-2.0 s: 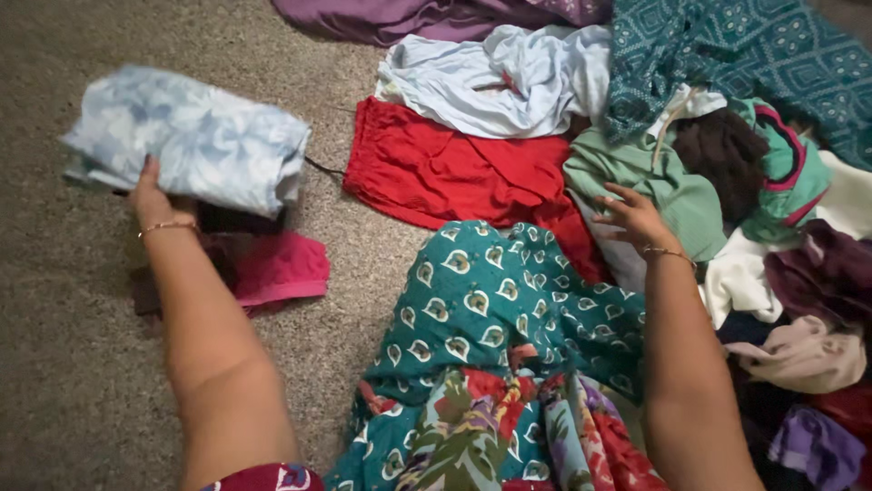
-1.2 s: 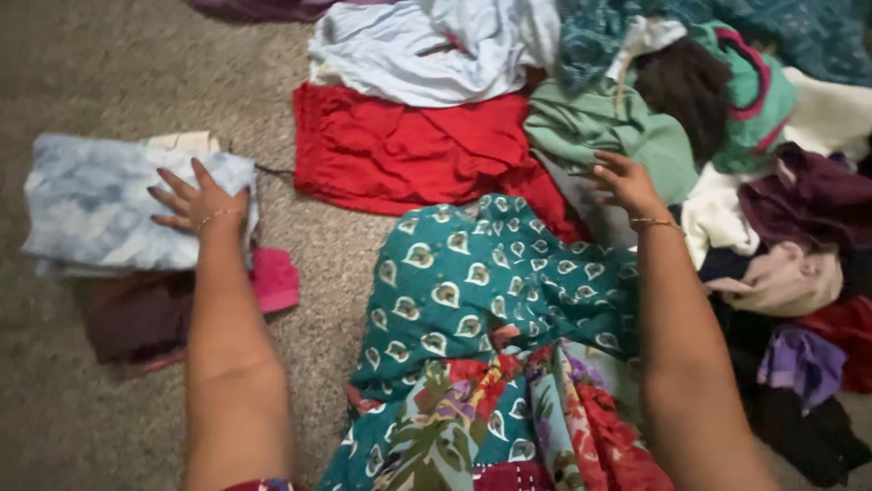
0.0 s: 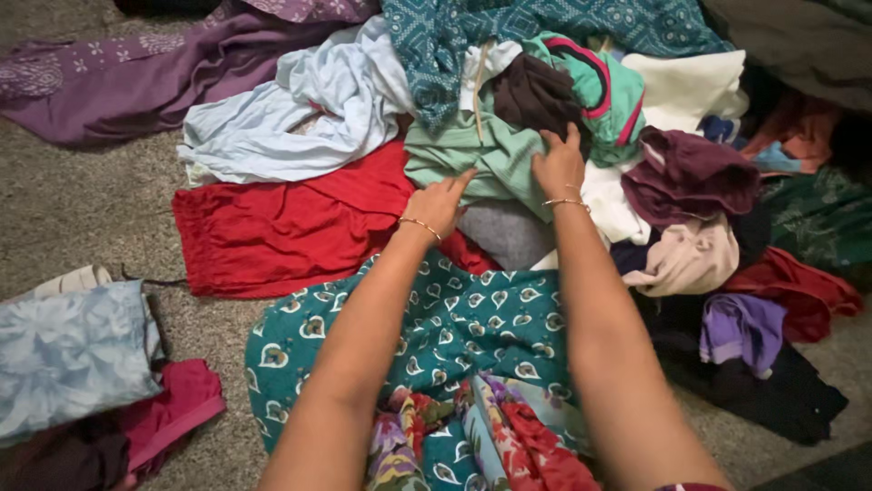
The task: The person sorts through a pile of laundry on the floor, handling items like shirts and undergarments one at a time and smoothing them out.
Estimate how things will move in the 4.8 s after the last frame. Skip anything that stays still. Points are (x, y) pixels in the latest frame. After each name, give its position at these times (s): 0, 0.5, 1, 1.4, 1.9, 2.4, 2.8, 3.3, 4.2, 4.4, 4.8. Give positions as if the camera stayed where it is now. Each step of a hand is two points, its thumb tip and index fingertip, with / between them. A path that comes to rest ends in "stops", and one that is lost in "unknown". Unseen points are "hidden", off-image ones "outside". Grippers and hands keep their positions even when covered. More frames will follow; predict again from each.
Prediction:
dark brown underwear: (537, 95) (467, 139) (502, 210) (520, 234) (499, 207) (513, 215) (492, 196) (487, 230) (510, 215) (524, 192) (544, 199)
left hand: (463, 211)/(471, 169) (458, 181)/(425, 128) (474, 169)/(477, 164) (508, 227)/(510, 208) (505, 239)/(499, 185) (469, 180)/(458, 163) (482, 177)/(485, 156) (497, 210)/(494, 188) (472, 190)/(453, 168) (464, 169)/(452, 152) (492, 176)/(475, 171)
right hand: (538, 159)/(544, 134) (517, 156)/(502, 141) (518, 223)/(529, 192) (536, 215)/(524, 203) (520, 216)/(515, 199) (587, 195)/(582, 183) (527, 217)/(542, 182) (517, 208)/(519, 194) (585, 206)/(596, 199) (608, 192)/(618, 191) (638, 157)/(639, 154)

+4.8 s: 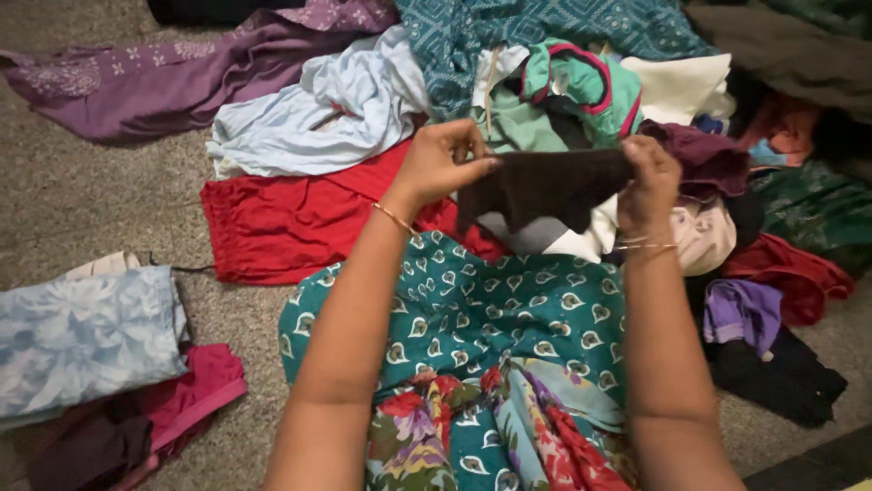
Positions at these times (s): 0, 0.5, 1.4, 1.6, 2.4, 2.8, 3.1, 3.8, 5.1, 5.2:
dark brown underwear: (542, 187) (492, 206) (525, 168) (510, 138) (522, 169) (507, 192) (504, 184) (507, 162) (447, 209) (446, 198)
left hand: (493, 165)/(477, 161) (468, 175)/(453, 158) (470, 154)/(466, 143) (438, 129)/(443, 119) (491, 218)/(501, 181) (468, 178)/(456, 167) (440, 181)/(429, 177) (486, 212)/(485, 207) (466, 171)/(471, 148) (463, 181)/(474, 159)
right hand: (628, 147)/(629, 144) (572, 202)/(560, 192) (614, 146)/(615, 141) (594, 99)/(607, 73) (553, 171)/(546, 154) (510, 132)/(526, 128) (541, 107)/(547, 106) (556, 193)/(572, 190) (504, 226)/(523, 167) (473, 224)/(491, 164)

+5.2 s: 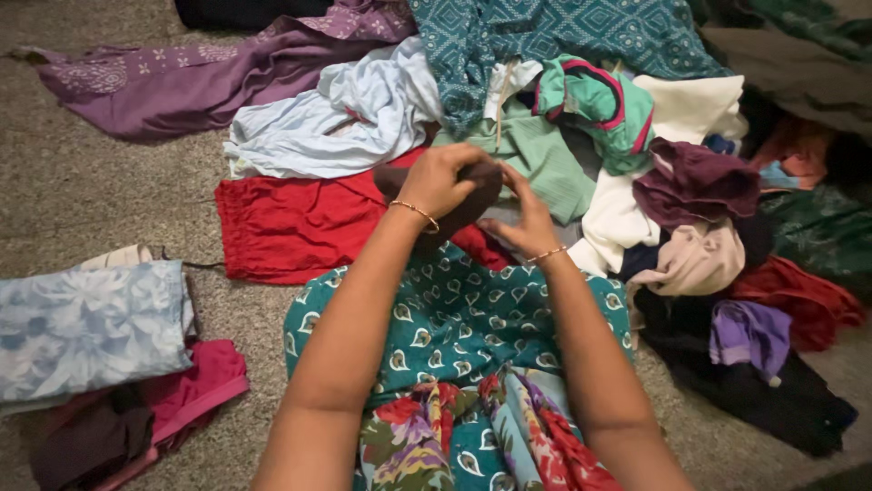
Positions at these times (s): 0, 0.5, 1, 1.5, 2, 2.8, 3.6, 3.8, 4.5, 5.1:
dark brown underwear: (456, 198) (454, 205) (461, 214) (517, 188) (538, 198) (540, 187) (540, 205) (532, 197) (532, 206) (498, 219)
left hand: (474, 182)/(485, 160) (450, 155)/(449, 143) (447, 155)/(450, 143) (502, 220)/(508, 210) (464, 172)/(459, 172) (473, 193)/(476, 184) (483, 176)/(490, 179) (477, 164)/(482, 164) (464, 173)/(461, 164) (468, 197)/(441, 179)
right hand: (481, 224)/(502, 166) (498, 211)/(508, 189) (493, 208)/(498, 201) (538, 170)/(549, 158) (578, 184)/(576, 169) (594, 178)/(597, 184) (606, 183)/(606, 191) (593, 191)/(594, 182) (583, 214)/(586, 181) (549, 213)/(550, 222)

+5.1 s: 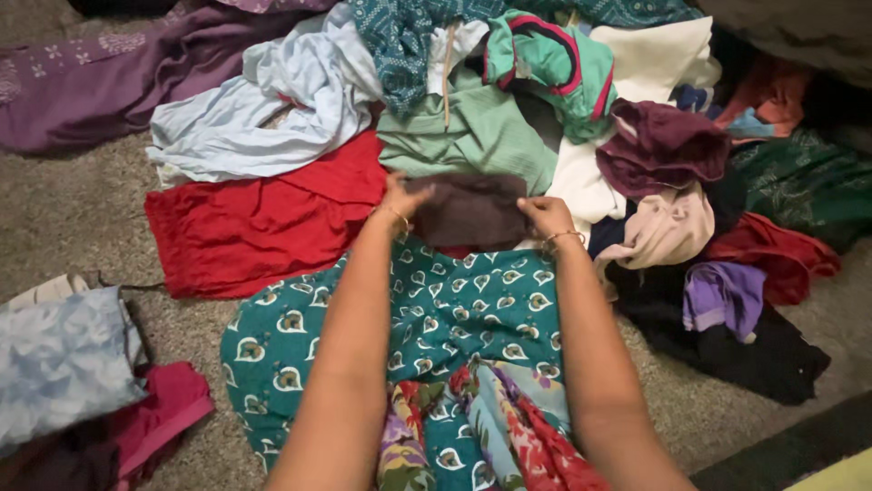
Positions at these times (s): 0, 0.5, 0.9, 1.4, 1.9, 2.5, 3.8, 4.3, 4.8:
dark brown underwear: (467, 210) (466, 211) (473, 209) (479, 215) (485, 205) (489, 211) (477, 203) (478, 226) (454, 200)
left hand: (433, 190)/(404, 172) (432, 213)/(402, 189) (431, 198)/(408, 176) (432, 215)/(413, 177) (482, 221)/(488, 192) (479, 194)/(478, 171) (463, 189)/(472, 169) (482, 202)/(475, 177) (419, 149)/(416, 158)
right hand: (519, 200)/(522, 209) (513, 215)/(520, 219) (520, 213)/(534, 199) (527, 206)/(541, 185) (526, 207)/(533, 185) (510, 211)/(518, 184) (497, 202)/(489, 182) (489, 215)/(485, 205) (482, 218)/(485, 212)

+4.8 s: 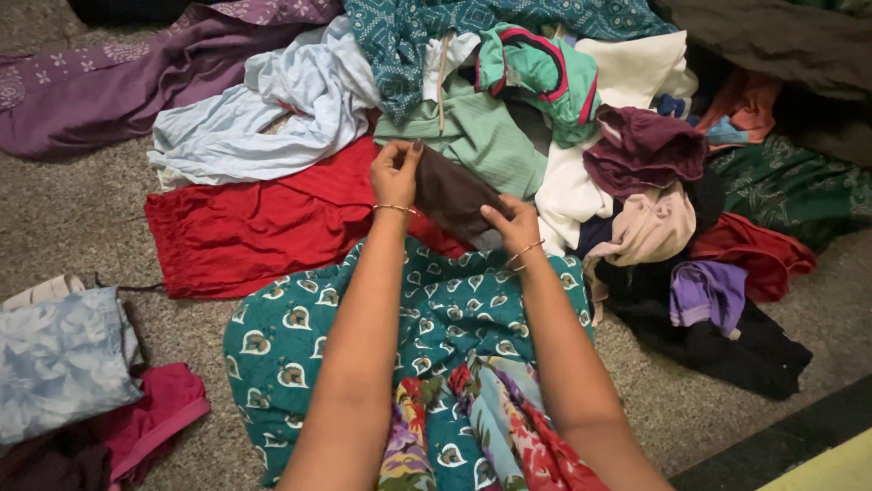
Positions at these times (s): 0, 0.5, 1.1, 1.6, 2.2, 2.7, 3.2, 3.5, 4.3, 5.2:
dark brown underwear: (454, 195) (505, 193) (475, 188) (467, 201) (481, 202) (477, 200) (455, 172) (322, 158) outside (41, 490)
left hand: (419, 145)/(416, 155) (451, 175)/(433, 152) (465, 186)/(464, 164) (458, 187)/(414, 162) (488, 209)/(485, 202) (475, 189)/(467, 184) (452, 180)/(429, 150) (307, 150)/(265, 118) outside (21, 283)/outside
right hand: (481, 213)/(483, 207) (522, 186)/(523, 178) (505, 201)/(504, 188) (478, 217)/(500, 190) (479, 212)/(489, 195) (477, 213)/(499, 184) (451, 244)/(446, 202) (450, 248)/(434, 210) (448, 241)/(443, 189) (472, 205)/(485, 161)

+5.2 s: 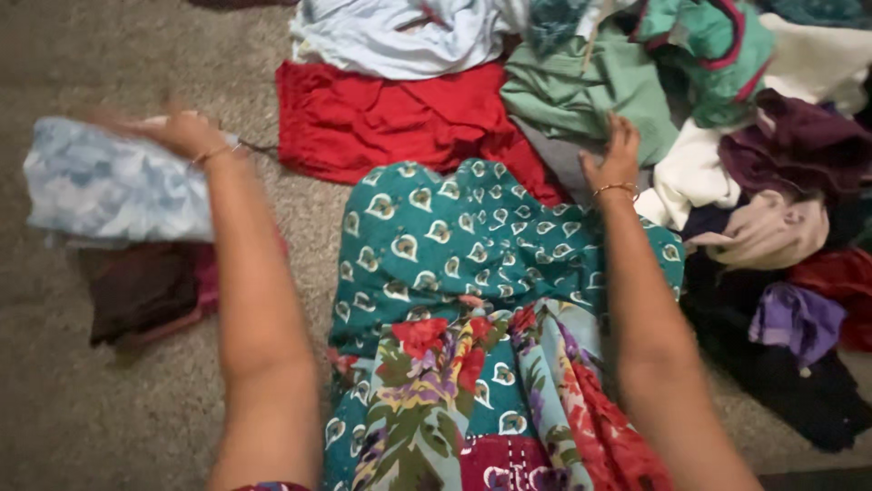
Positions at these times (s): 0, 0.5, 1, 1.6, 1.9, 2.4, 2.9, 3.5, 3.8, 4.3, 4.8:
maroon underwear: (796, 145) (794, 136) (732, 128) (555, 102) (532, 139) (541, 119) (564, 104) (576, 127) (569, 151) (543, 104) (545, 120)
left hand: (166, 97)/(90, 111) (561, 121)/(578, 96) (566, 117)/(573, 102) (574, 88)/(592, 3) (558, 97)/(564, 73) (536, 29)/(528, 24) (570, 95)/(567, 88) (530, 107)/(525, 86) (575, 158)/(573, 119) (552, 81)/(562, 78) (553, 97)/(568, 88)
right hand: (583, 154)/(616, 110) (683, 162)/(705, 145) (683, 113)/(701, 85) (590, 88)/(581, 65) (579, 99)/(571, 88) (599, 114)/(605, 110) (578, 136)/(583, 90) (633, 119)/(632, 112) (618, 97)/(620, 92) (590, 137)/(579, 145) (581, 129)/(591, 105)

